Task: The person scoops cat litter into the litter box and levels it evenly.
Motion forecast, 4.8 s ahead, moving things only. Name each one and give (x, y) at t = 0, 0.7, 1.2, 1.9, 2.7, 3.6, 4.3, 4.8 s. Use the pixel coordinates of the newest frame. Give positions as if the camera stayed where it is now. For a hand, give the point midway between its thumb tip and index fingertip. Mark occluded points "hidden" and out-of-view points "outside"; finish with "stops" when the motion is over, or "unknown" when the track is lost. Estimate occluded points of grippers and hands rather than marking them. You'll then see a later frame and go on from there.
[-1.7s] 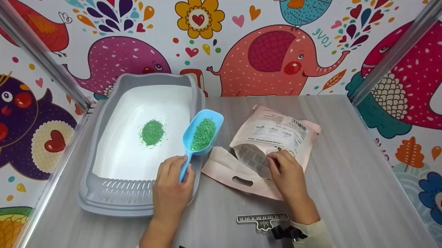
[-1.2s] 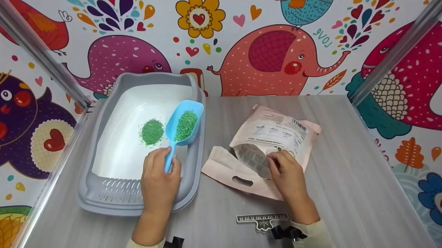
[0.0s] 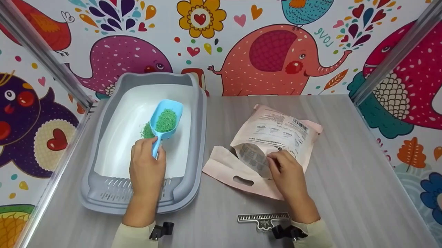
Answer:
blue plastic scoop: (165, 122) (159, 125) (156, 128) (154, 131) (152, 128) (155, 126) (168, 123) (180, 126)
left hand: (158, 146) (156, 147) (153, 150) (148, 147) (148, 146) (150, 147) (156, 148) (167, 152)

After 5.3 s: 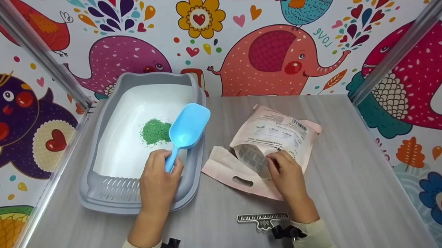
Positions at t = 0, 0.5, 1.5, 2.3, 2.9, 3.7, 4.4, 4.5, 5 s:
blue plastic scoop: (187, 130) (207, 140) (237, 167) (245, 164) (253, 166) hidden hidden hidden (257, 164)
left hand: (172, 160) (190, 167) (218, 190) (231, 180) (244, 177) (258, 170) stops

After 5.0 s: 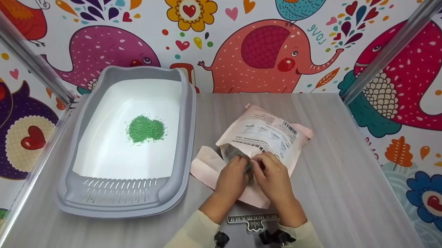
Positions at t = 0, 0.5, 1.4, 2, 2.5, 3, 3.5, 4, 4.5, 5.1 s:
blue plastic scoop: (249, 163) (244, 161) (237, 159) (227, 159) (206, 154) (191, 136) (167, 122) (152, 123) (144, 129) (141, 139)
left hand: (248, 169) (237, 170) (220, 174) (203, 176) (181, 173) (168, 161) (153, 153) (142, 153) (136, 155) (133, 161)

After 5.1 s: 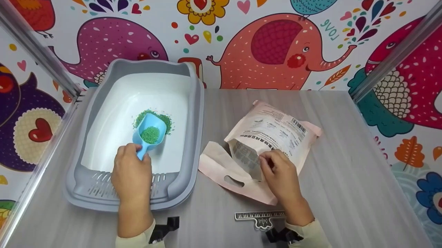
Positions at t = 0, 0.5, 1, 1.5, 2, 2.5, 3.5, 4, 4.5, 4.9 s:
blue plastic scoop: (149, 134) (148, 136) (146, 138) (145, 137) (142, 134) (140, 134) (156, 123) (172, 118) (178, 117) (191, 123)
left hand: (142, 155) (142, 157) (142, 159) (142, 160) (139, 158) (137, 158) (145, 145) (160, 145) (165, 145) (176, 150)

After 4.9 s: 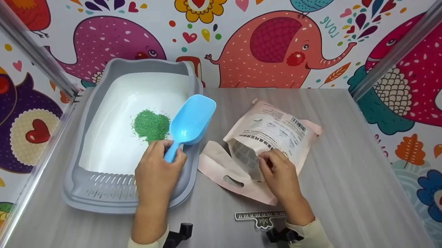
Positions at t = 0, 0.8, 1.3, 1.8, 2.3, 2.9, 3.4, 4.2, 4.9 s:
blue plastic scoop: (190, 123) (216, 157) (230, 160) (233, 158) (235, 158) (234, 158) (235, 158) (247, 158) hidden
left hand: (174, 151) (192, 174) (211, 172) (216, 171) (218, 169) (219, 168) (219, 166) (241, 163) (257, 165)

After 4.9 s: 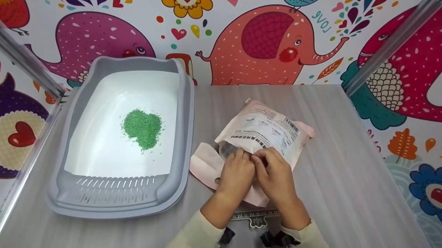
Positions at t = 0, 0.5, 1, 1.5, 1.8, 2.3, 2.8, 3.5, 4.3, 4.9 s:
blue plastic scoop: hidden hidden hidden (250, 162) (248, 161) (244, 159) (240, 158) (235, 154) (228, 154) (214, 155)
left hand: (251, 164) (252, 164) (252, 163) (251, 165) (251, 164) (241, 165) (231, 168) (223, 164) (210, 166) (191, 170)

